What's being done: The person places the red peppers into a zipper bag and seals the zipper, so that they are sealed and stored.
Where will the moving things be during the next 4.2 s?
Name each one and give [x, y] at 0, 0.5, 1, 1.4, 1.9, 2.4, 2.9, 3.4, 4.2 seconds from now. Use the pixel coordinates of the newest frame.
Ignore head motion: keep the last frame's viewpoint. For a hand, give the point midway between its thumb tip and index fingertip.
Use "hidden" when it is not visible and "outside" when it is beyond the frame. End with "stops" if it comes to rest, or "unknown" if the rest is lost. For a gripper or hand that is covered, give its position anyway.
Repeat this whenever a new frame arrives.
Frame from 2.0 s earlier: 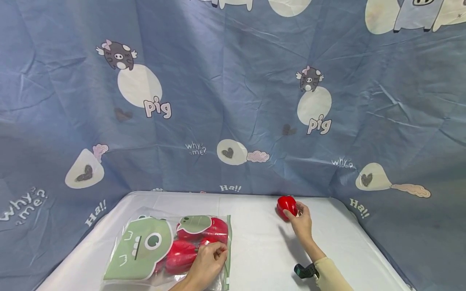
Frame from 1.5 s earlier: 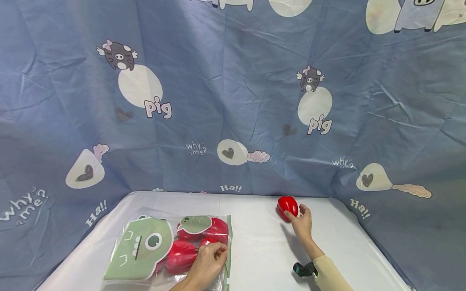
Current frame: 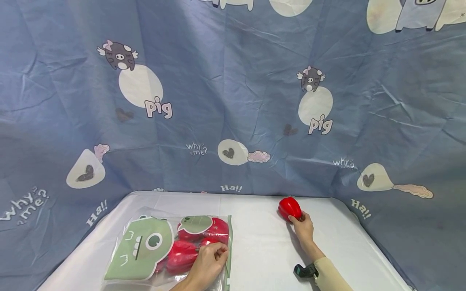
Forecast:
red bell pepper: [290, 209] [290, 209] [283, 210] [273, 212] [263, 218] [258, 224] [250, 230] [245, 233] [239, 239]
right hand: [292, 214] [293, 214] [285, 214] [275, 216] [265, 221] [260, 226] [253, 231] [249, 233] [241, 237]

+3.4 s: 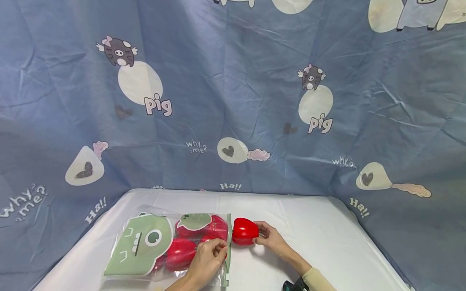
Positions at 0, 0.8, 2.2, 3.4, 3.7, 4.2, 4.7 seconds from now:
red bell pepper: [245, 231] [238, 236] [228, 234] [217, 233] [215, 234] [213, 234] [211, 237]
clear zipper bag with green dinosaur print: [169, 247] [168, 249] [166, 251] [165, 256] stops
right hand: [248, 231] [240, 234] [231, 232] [222, 232] [222, 234] [218, 236] [218, 238]

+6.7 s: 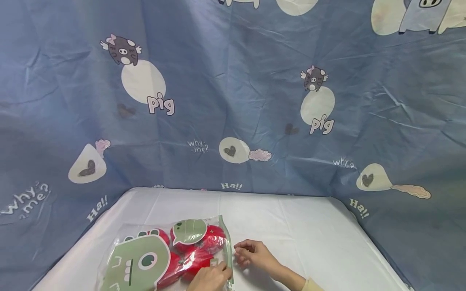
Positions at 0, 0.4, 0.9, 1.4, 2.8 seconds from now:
clear zipper bag with green dinosaur print: [167, 258] [167, 259] [167, 257] [167, 256] [179, 256]
right hand: [231, 249] [229, 269] [231, 289] [230, 279] [227, 236]

